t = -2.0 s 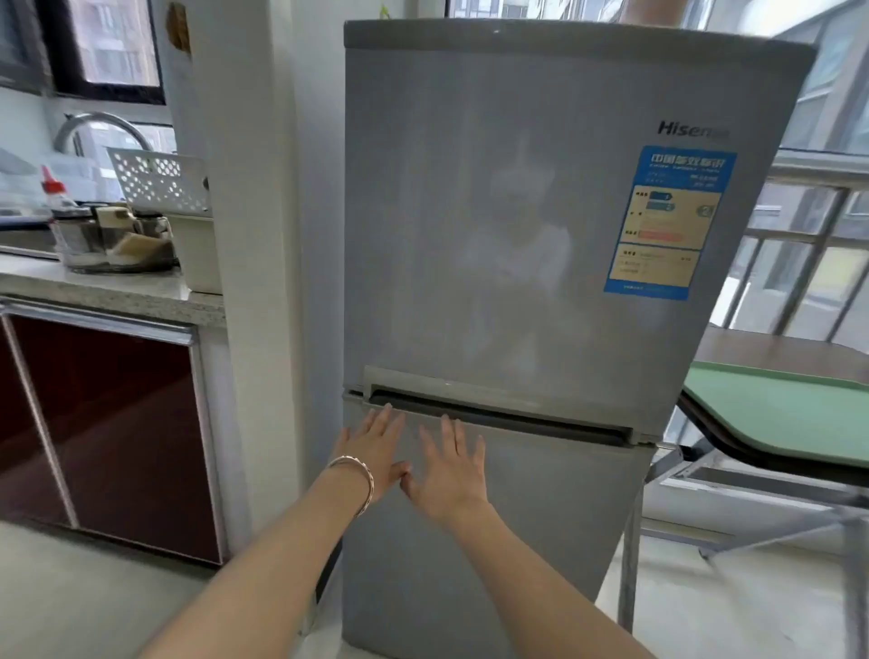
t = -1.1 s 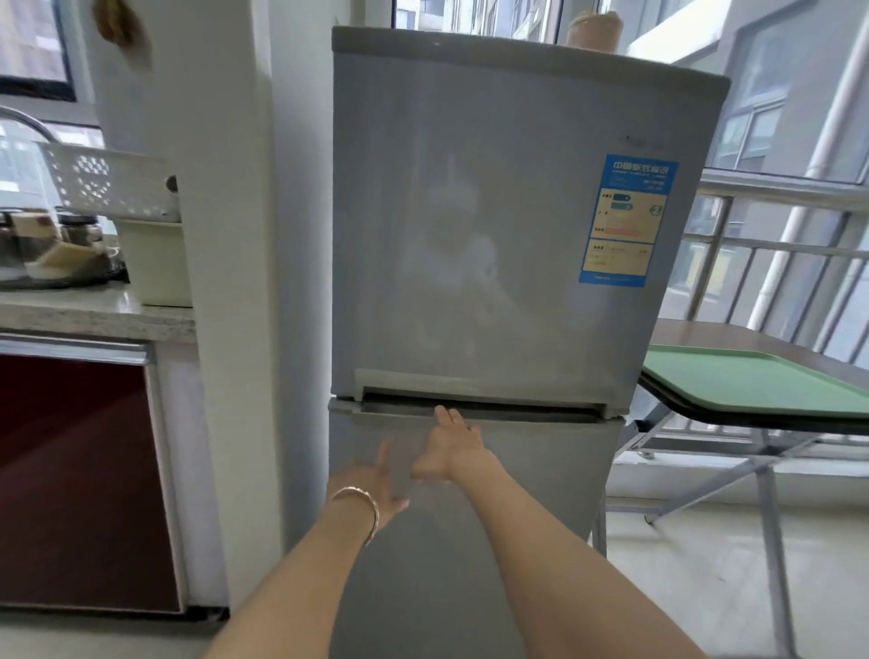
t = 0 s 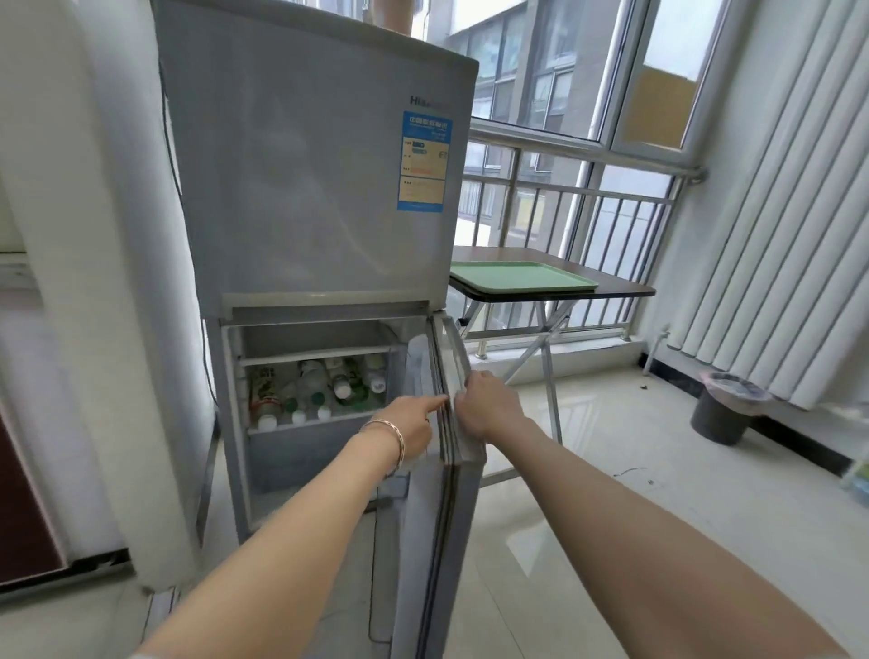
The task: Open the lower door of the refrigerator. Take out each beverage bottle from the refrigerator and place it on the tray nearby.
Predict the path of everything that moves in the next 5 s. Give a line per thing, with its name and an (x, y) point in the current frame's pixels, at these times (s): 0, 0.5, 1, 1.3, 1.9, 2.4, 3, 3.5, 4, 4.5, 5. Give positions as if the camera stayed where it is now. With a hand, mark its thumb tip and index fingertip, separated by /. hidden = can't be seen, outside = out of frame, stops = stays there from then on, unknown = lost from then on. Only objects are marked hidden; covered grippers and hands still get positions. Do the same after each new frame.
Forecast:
lower refrigerator door: (441, 503) (496, 483) (503, 482) (506, 413) stops
white-capped bottle with yellow cartoon label: (375, 372) (375, 372) (375, 372) (375, 372) (375, 372) (375, 371) (378, 368) (403, 367) (465, 258) (488, 224) (471, 229)
left hand: (415, 425)/(448, 393) (494, 424)/(522, 379) (504, 416)/(513, 378) (402, 410)/(407, 372) (345, 387)/(335, 367) (346, 393)/(342, 380) (364, 393)/(357, 363) (408, 362)/(401, 348) (469, 247)/(463, 229) (478, 228)/(473, 231) (470, 229)/(459, 236)
right hand: (457, 393)/(471, 385) (531, 429)/(555, 385) (522, 410)/(529, 373) (409, 403)/(408, 372) (365, 400)/(367, 384) (367, 385)/(387, 380) (376, 381)/(377, 368) (400, 325)/(401, 304) (466, 288)/(454, 283) (469, 247)/(492, 244) (463, 248)/(486, 246)

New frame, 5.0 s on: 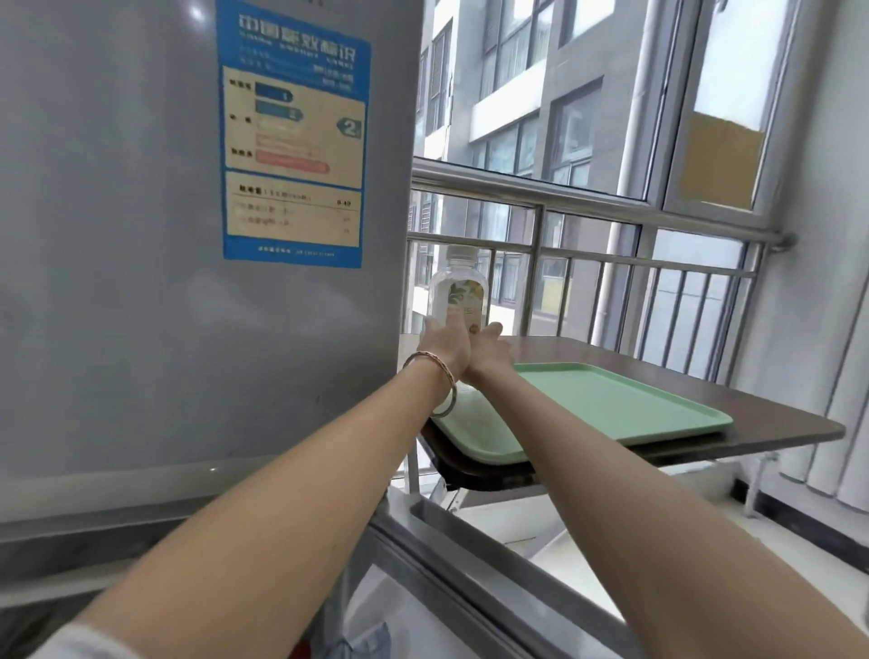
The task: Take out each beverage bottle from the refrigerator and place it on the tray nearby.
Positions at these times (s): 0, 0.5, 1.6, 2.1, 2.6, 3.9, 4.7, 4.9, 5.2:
white-capped tea bottle with green neck band: hidden hidden (192, 589) (180, 613) outside (518, 318) (514, 305) (510, 321) (510, 321)
left hand: (454, 303)/(439, 318) (388, 369)/(390, 415) (217, 614)/(208, 633) unknown
right hand: (444, 341)/(491, 335) (389, 402)/(390, 401) outside/(243, 609) outside/(246, 593) outside/(210, 602) (500, 357)/(532, 353) (506, 342)/(520, 328) (442, 380)/(448, 380) (250, 544)/(271, 572)

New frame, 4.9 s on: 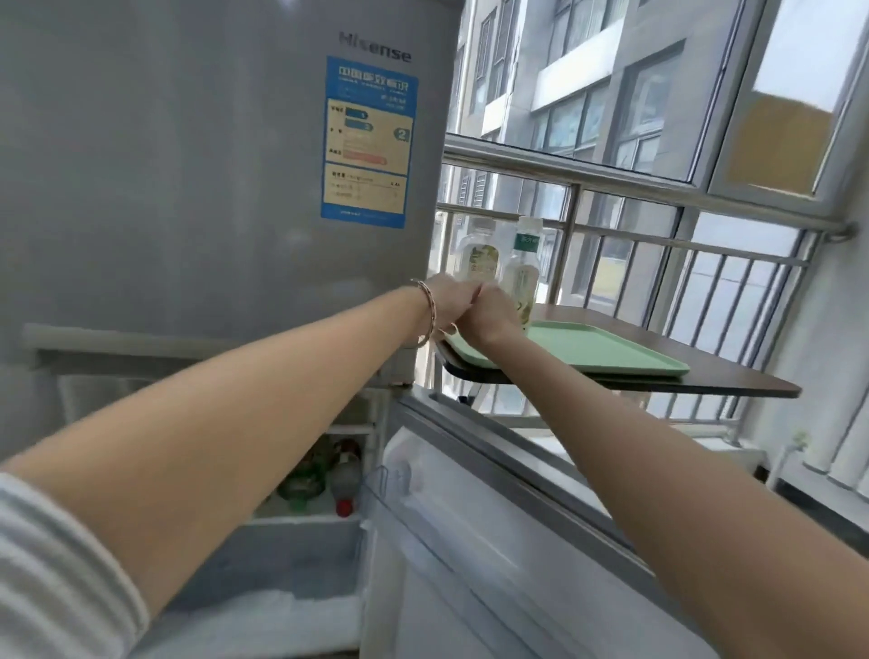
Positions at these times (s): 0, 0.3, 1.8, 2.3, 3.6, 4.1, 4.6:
green-capped water bottle with green and white label: (240, 462) (240, 462) (242, 461) (317, 447) (561, 275) (563, 267) (548, 295)
left hand: (475, 284)/(471, 311) (361, 359)/(341, 395) (233, 465)/(223, 475) (348, 356)/(320, 354) (567, 296)/(560, 305) unknown
right hand: (454, 308)/(460, 310) (330, 388)/(341, 405) (268, 522)/(297, 473) (293, 516)/(329, 439) (547, 315)/(571, 314) (550, 315)/(567, 293) (333, 409)/(350, 389)

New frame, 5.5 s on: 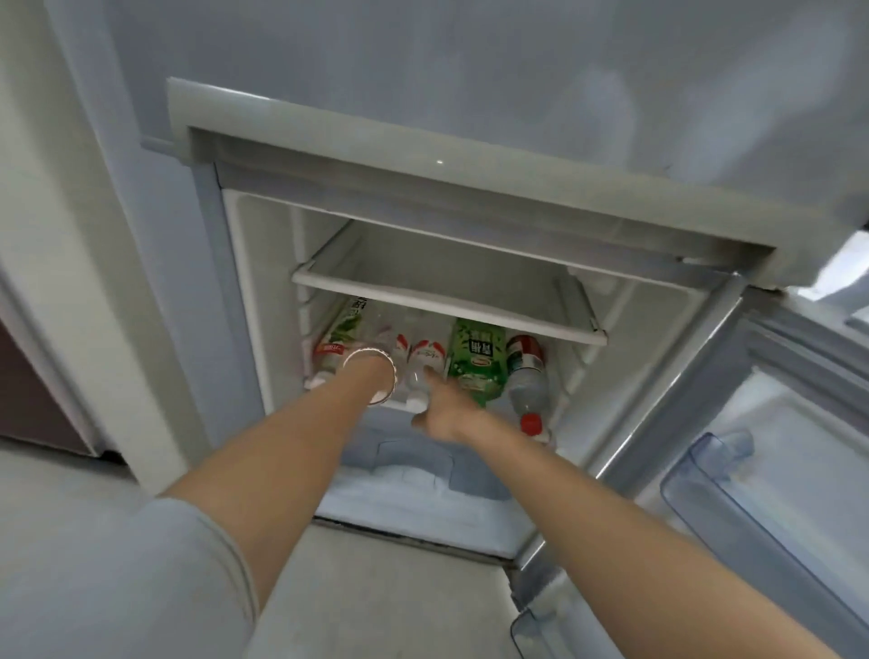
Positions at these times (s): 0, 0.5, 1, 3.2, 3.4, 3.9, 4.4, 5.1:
green-capped clear unlabeled bottle: (373, 334) (381, 328) (533, 441) outside stops
left hand: (385, 380)/(378, 389) (375, 368)/(371, 369) (617, 220)/(543, 207) outside unknown
right hand: (411, 423)/(427, 365) (429, 428)/(445, 352) (545, 534)/(569, 354) outside outside unknown

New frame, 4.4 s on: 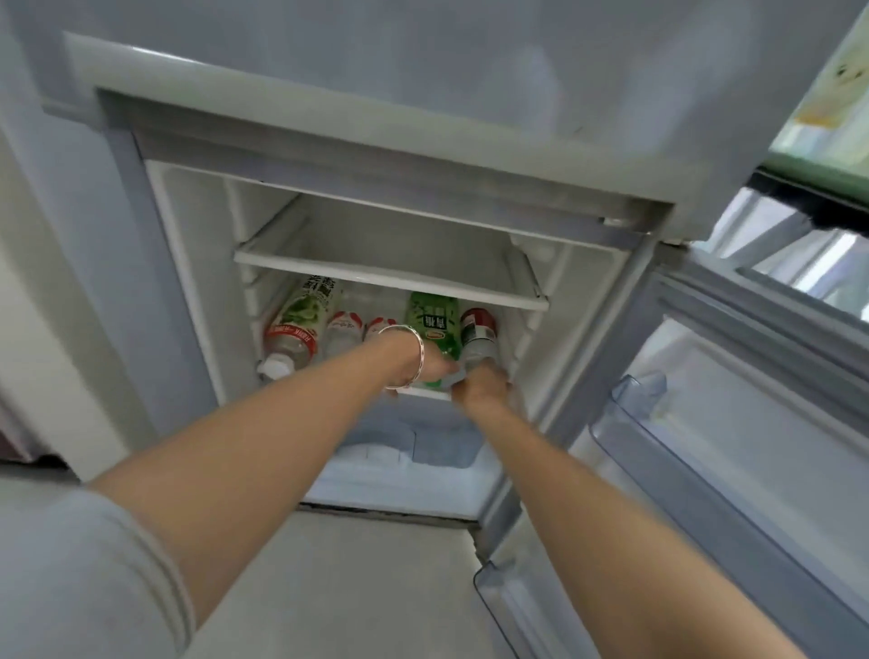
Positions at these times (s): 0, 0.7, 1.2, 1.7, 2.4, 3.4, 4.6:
red-capped water bottle with red label: (478, 340) (479, 357) (495, 384) outside outside outside outside
left hand: (467, 364)/(436, 366) (443, 368)/(428, 376) (533, 416)/(490, 364) unknown
right hand: (455, 386)/(472, 373) (482, 398)/(469, 356) (518, 309)/(530, 280) outside outside (634, 270)/(642, 240) (437, 384)/(432, 363)

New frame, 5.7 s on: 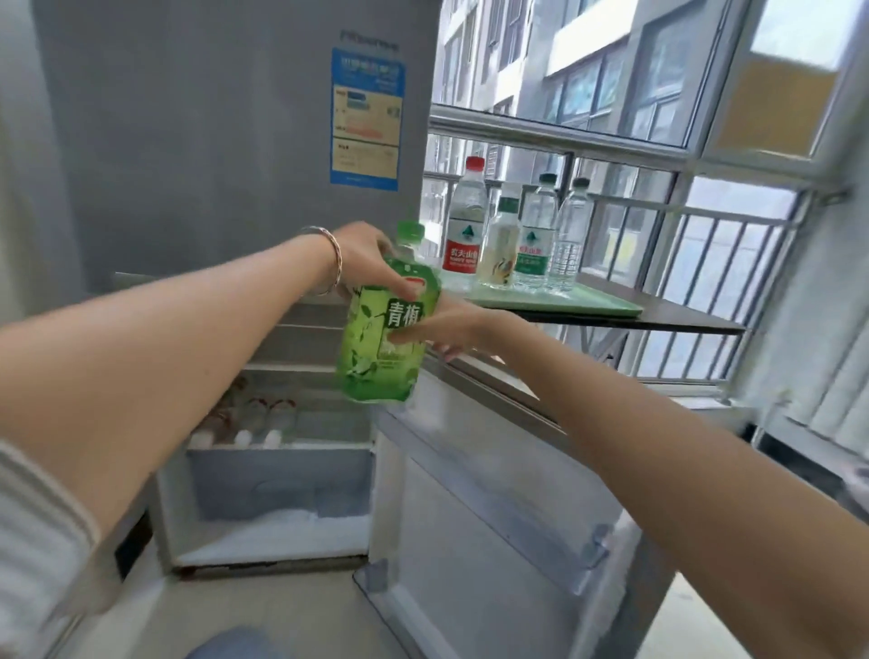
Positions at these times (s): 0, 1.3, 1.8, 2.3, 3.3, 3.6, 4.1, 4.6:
large green plum drink bottle: (388, 321) (511, 242) stops
white-capped clear bottle with red and white label: (280, 421) hidden hidden hidden (285, 406) (272, 427) (374, 301) (549, 211)
left hand: (420, 298)/(397, 272) (497, 250)/(497, 264) (392, 304)/(394, 323) (277, 419)/(272, 427) (285, 409)/(276, 419) (280, 369)/(263, 366) (411, 225)/(395, 230) (546, 213)/(527, 214)
right hand: (393, 344)/(406, 319) (489, 260)/(531, 255) (373, 313)/(391, 314) (286, 430)/(284, 427) (295, 458)/(305, 415) (279, 449)/(300, 399) (345, 363)/(375, 337) (521, 265)/(554, 252)

